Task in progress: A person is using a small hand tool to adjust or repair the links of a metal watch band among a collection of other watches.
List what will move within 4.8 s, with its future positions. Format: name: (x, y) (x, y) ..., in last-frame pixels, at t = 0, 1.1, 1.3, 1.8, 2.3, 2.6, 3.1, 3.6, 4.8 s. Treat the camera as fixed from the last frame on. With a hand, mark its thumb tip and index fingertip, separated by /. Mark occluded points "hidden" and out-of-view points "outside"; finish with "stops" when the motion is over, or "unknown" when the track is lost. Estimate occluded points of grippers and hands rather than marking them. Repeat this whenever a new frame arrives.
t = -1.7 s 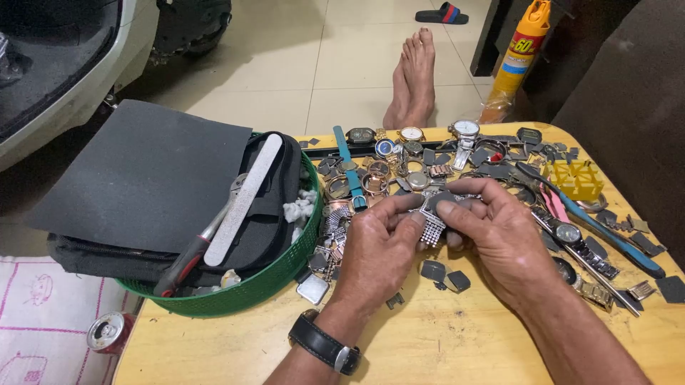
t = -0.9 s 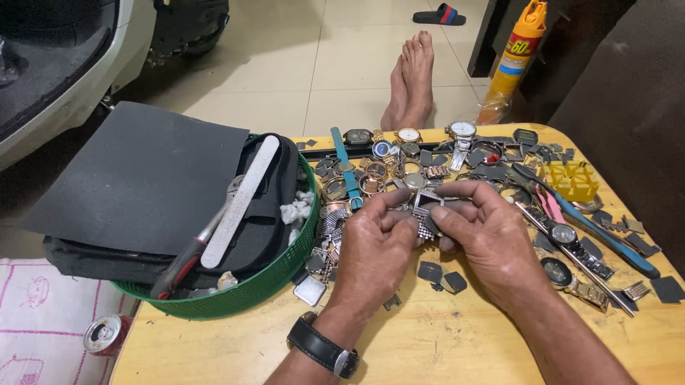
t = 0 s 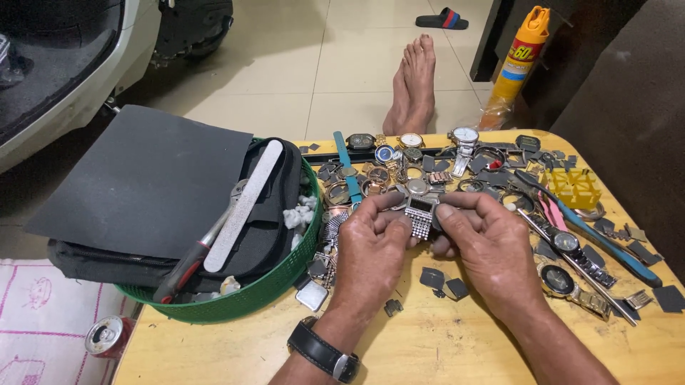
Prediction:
silver square watch with metal link band: (420, 214) (424, 210) (426, 208) (423, 214) (429, 212) (427, 215) (432, 219) (427, 215) (430, 233)
left hand: (406, 225)/(402, 197) (416, 233)/(406, 196) (417, 232)/(410, 198) (415, 233)/(414, 199) (421, 236)/(418, 201) (418, 232)/(420, 203) (418, 234)/(418, 205) (417, 228)/(414, 201) (415, 221)/(430, 218)
right hand: (443, 217)/(441, 201) (440, 217)/(441, 198) (430, 229)/(442, 193) (434, 221)/(437, 204) (441, 217)/(447, 192) (434, 225)/(439, 202) (449, 216)/(454, 190) (437, 229)/(440, 213) (436, 210)/(433, 223)

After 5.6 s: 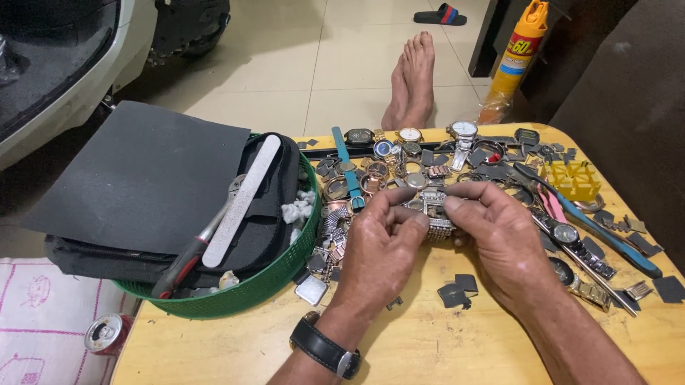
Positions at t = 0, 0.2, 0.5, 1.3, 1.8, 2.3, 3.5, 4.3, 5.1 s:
silver square watch with metal link band: (436, 216) (438, 223) (436, 222) (442, 217) (439, 216) (442, 221) (441, 222) (448, 225) (437, 222)
left hand: (422, 222)/(415, 191) (421, 227)/(421, 193) (423, 224)/(417, 193) (432, 231)/(424, 203) (425, 228)/(424, 212) (427, 228)/(430, 213) (429, 232)/(435, 214) (431, 236)/(440, 217) (424, 226)/(432, 216)
right hand: (452, 210)/(449, 192) (450, 206)/(445, 197) (451, 211)/(448, 198) (453, 200)/(453, 188) (457, 211)/(456, 184) (441, 202)/(457, 190) (453, 203)/(456, 190) (453, 199)/(453, 195) (447, 213)/(453, 190)

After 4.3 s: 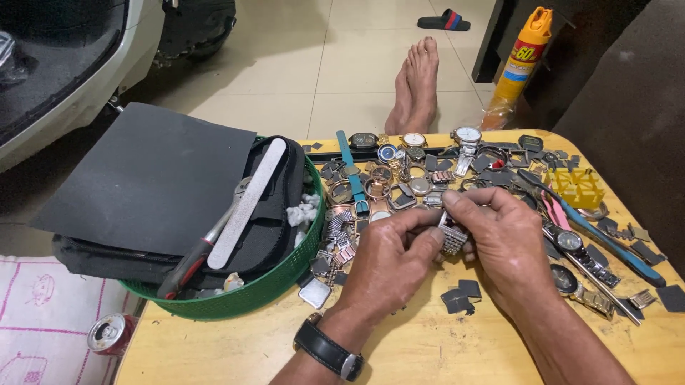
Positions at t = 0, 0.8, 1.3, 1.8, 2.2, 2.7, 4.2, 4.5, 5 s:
silver square watch with metal link band: (451, 229) (440, 225) (448, 227) (443, 227) (448, 230) (448, 227) (439, 228) (434, 229) (439, 232)
left hand: (434, 239)/(443, 221) (428, 229)/(435, 220) (432, 229)/(430, 205) (429, 225)/(422, 200) (434, 234)/(442, 215) (429, 233)/(436, 215) (438, 242)/(438, 220) (438, 246)/(429, 223) (433, 244)/(439, 224)
right hand: (456, 203)/(456, 199) (450, 217)/(456, 194) (463, 196)/(467, 195) (446, 205)/(460, 192) (459, 197)/(463, 196) (465, 204)/(465, 195) (451, 220)/(458, 209) (448, 224)/(449, 222) (450, 223)/(448, 199)

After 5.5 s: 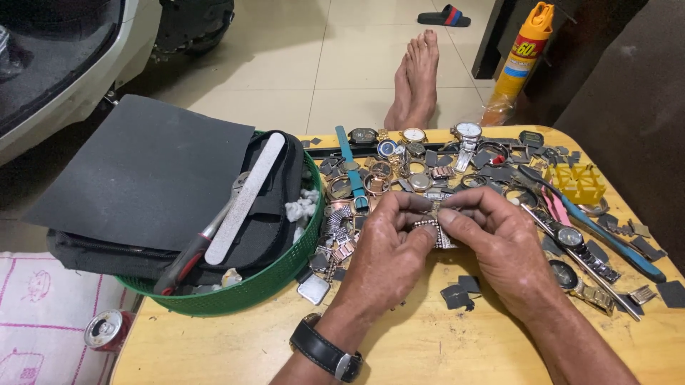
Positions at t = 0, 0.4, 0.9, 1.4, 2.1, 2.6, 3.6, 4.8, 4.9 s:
silver square watch with metal link band: (440, 230) (444, 233) (450, 234) (447, 224) (448, 218) (442, 203) (461, 229) stops
left hand: (430, 235)/(429, 204) (433, 236)/(434, 212) (432, 237)/(429, 203) (430, 230)/(430, 203) (440, 230)/(446, 228) (433, 209)/(433, 209) (449, 234)/(451, 242) (439, 221)/(444, 235) (442, 226)/(448, 238)
right hand: (448, 221)/(445, 207) (449, 217)/(446, 209) (459, 214)/(457, 204) (467, 220)/(464, 187) (470, 212)/(471, 179) (461, 211)/(464, 208) (472, 201)/(469, 188) (472, 208)/(472, 188) (473, 200)/(476, 192)

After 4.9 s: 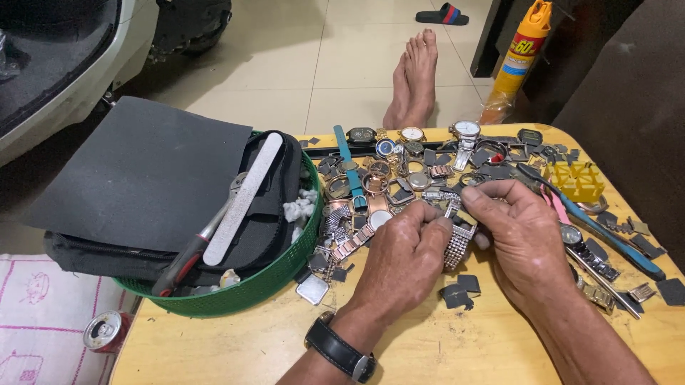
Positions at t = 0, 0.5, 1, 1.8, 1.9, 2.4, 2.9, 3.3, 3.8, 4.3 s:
silver square watch with metal link band: (458, 228) (459, 219) (450, 213) (450, 216) (441, 211) (441, 211) (448, 218) stops
small folded sandpaper piece: hidden hidden (458, 209) (459, 202) (449, 206) (446, 209) (453, 202) (448, 199) (454, 205) hidden
left hand: (442, 225)/(449, 237) (460, 236)/(456, 216) (438, 225)/(441, 201) (441, 223)/(439, 202) (433, 216)/(428, 192) (435, 216)/(438, 197) (439, 224)/(443, 206) (429, 222)/(433, 194) (442, 220)/(447, 203) (445, 221)/(415, 185)
right hand: (473, 199)/(476, 190) (468, 197)/(475, 184) (471, 206)/(469, 183) (474, 200)/(473, 182) (469, 210)/(470, 182) (458, 215)/(460, 191) (465, 205)/(471, 191) (459, 211)/(466, 186) (468, 207)/(464, 199) (475, 208)/(470, 196)

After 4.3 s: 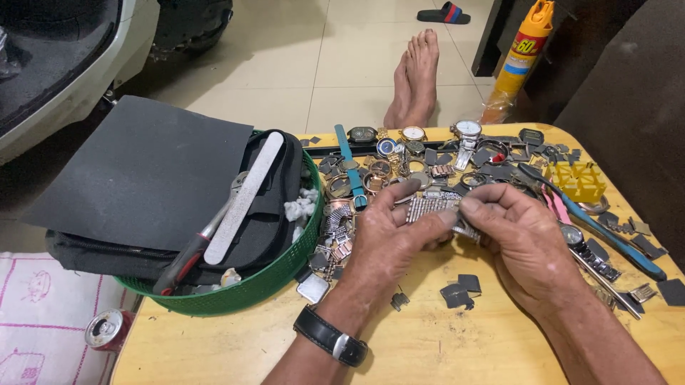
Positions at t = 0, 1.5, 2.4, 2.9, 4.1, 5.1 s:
left hand: (445, 221)/(414, 185) (439, 231)/(448, 206) (434, 225)/(445, 206) (436, 221)/(446, 208) (438, 223)/(440, 204) (438, 224)/(444, 208)
right hand: (475, 208)/(470, 196) (465, 207)/(466, 199) (465, 219)/(468, 185) (471, 212)/(471, 181) (464, 211)/(468, 176) (471, 209)/(468, 183)

